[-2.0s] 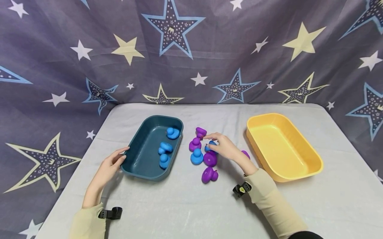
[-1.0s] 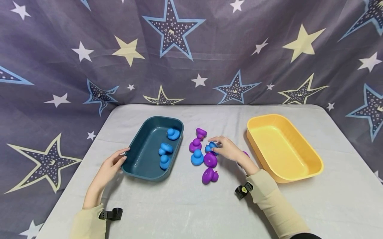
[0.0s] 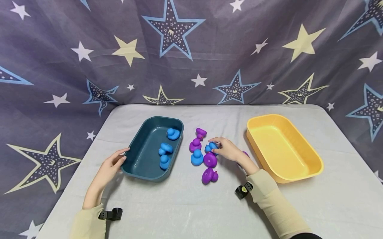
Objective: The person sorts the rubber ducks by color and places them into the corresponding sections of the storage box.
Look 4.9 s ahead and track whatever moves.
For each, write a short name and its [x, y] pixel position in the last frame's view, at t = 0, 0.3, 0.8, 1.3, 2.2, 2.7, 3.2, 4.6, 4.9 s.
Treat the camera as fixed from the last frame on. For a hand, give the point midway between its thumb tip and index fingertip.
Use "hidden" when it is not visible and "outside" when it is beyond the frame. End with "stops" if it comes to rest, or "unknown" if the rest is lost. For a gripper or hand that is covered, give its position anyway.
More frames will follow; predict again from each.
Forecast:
blue rubber duck: [211, 147] [211, 147] [212, 146] [214, 146] [213, 142] [209, 141] [200, 142] [175, 138] [172, 139]
right hand: [207, 145] [208, 145] [210, 143] [211, 141] [211, 139] [206, 138] [197, 138] [173, 134] [169, 134]

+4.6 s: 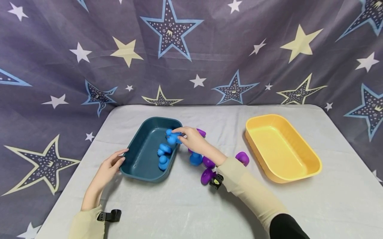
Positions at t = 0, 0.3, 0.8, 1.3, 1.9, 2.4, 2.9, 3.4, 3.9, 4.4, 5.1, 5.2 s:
blue rubber duck: [174, 139] [171, 140] [166, 139] [161, 138] [157, 138] [145, 144] stops
right hand: [171, 134] [168, 135] [163, 133] [158, 133] [154, 133] [154, 133] [158, 133] [165, 136] [174, 140] [181, 145] [188, 151] [189, 151]

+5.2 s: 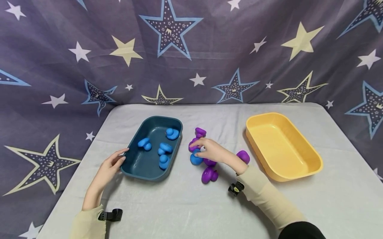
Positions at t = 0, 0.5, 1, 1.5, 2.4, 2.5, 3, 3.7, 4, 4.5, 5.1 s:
blue rubber duck: [196, 157] [196, 157] [196, 158] [196, 157] [194, 155] [193, 154] [190, 151] [179, 151] [174, 152] [167, 154] [160, 156]
right hand: [189, 150] [191, 152] [190, 153] [190, 153] [189, 151] [188, 150] [185, 147] [174, 147] [170, 148] [163, 149] [155, 151]

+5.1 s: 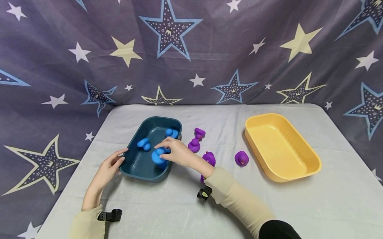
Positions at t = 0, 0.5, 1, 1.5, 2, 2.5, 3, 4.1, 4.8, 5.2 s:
blue rubber duck: [159, 157] [152, 160] [149, 162] stops
left hand: [123, 153] [123, 153] [123, 153] [123, 153] [123, 153] [123, 153] [120, 146] [179, 148] [200, 162] [204, 169]
right hand: [154, 152] [147, 156] [144, 159] [143, 159] [148, 157] [160, 154] [182, 147] [241, 137] [277, 137] [291, 140]

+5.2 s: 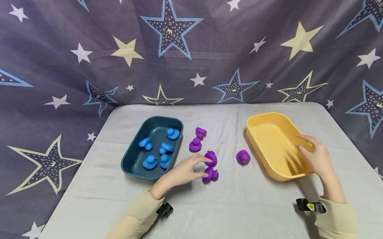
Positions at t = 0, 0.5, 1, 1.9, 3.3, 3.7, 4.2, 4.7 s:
purple rubber duck: [210, 175] [210, 175] [212, 174] [211, 175] [238, 157] [246, 155] [257, 145] [265, 137]
left hand: [206, 168] [208, 171] [209, 173] [210, 175] [235, 159] [244, 155] [254, 145] [261, 138]
right hand: [292, 139] [304, 142] [305, 145] stops

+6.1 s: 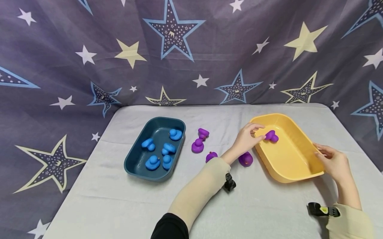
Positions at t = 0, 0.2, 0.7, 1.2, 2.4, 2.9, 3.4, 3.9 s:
left hand: [260, 132] [257, 134] [253, 141] [249, 148] [247, 157] [245, 158] stops

